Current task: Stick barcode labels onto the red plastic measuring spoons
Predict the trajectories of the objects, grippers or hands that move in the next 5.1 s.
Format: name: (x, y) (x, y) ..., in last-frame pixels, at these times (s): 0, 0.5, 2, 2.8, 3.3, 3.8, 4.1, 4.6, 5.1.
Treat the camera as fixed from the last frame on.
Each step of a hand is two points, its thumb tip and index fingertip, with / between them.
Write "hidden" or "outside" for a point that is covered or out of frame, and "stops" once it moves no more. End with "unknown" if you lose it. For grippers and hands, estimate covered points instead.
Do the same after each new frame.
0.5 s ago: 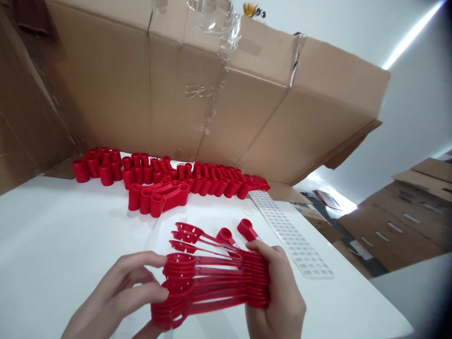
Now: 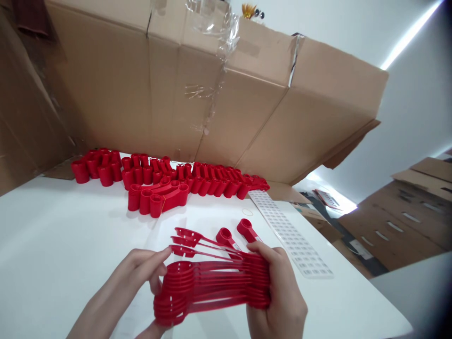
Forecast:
stack of red measuring spoons: (210, 282) (213, 280) (232, 286) (246, 314) (259, 336) outside (291, 338) (304, 288) (306, 286)
right hand: (258, 268)/(249, 245) (258, 268)/(247, 245) (254, 323)/(246, 282) outside/(259, 322) outside/(264, 329) outside outside (299, 283)/(300, 285) (310, 285)/(313, 264)

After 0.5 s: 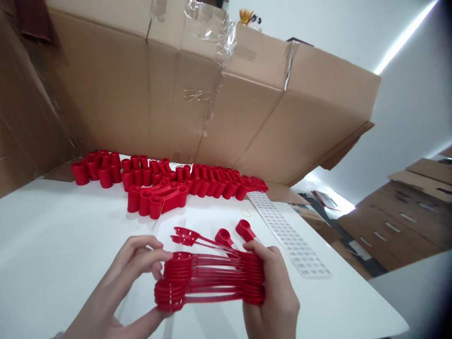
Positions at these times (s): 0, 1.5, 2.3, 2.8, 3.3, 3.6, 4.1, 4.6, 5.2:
stack of red measuring spoons: (210, 279) (230, 285) (244, 312) (257, 335) (271, 338) (288, 336) (301, 287) (302, 285) (303, 284)
left hand: (166, 283)/(168, 257) (228, 257)/(220, 255) (232, 273)/(224, 286) (257, 302)/(248, 310) (277, 306)/(261, 317) (284, 304)/(270, 307) (241, 281)/(233, 282) (221, 271)/(217, 265) (199, 273)/(199, 276)
right hand: (255, 267)/(243, 244) (251, 322)/(244, 281) outside/(256, 320) outside/(262, 328) outside outside (296, 283)/(297, 285) (306, 284)/(310, 264) (237, 262)/(235, 261)

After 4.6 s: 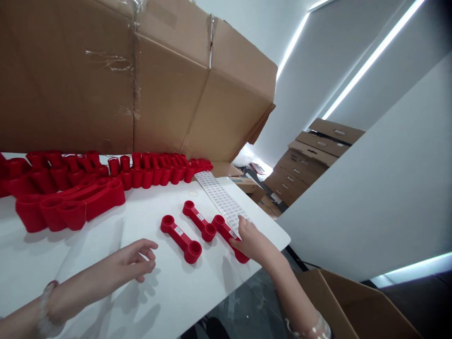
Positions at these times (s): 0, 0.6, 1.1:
stack of red measuring spoons: (181, 237) (174, 232) (154, 258)
left hand: (153, 256)/(157, 249) (124, 269)/(129, 271) (128, 268)/(135, 251)
right hand: (232, 236)/(236, 218) (179, 238)/(177, 239) (147, 252)/(146, 256)

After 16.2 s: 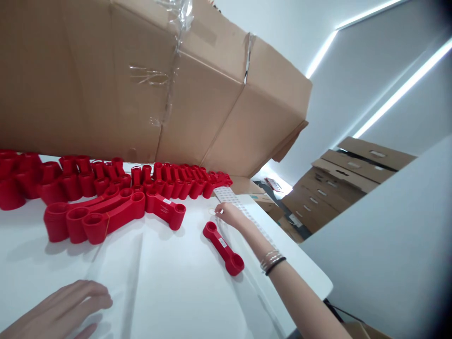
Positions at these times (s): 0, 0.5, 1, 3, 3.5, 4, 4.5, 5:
stack of red measuring spoons: (164, 215) (166, 215) (166, 219) (171, 228) stops
stack of red measuring spoons: (165, 204) (169, 207) (168, 211) (173, 220) (173, 219) stops
thin yellow rubber band: (214, 213) (221, 213) (245, 257) (183, 214) (184, 216) (182, 222) (180, 224) (178, 225)
right hand: (213, 214)/(216, 211) (217, 210)/(220, 210) (249, 249)/(247, 249) (177, 225)/(184, 208) (182, 224)/(188, 220) (179, 234)/(182, 231) (180, 235)/(180, 230) (181, 237)/(183, 234)

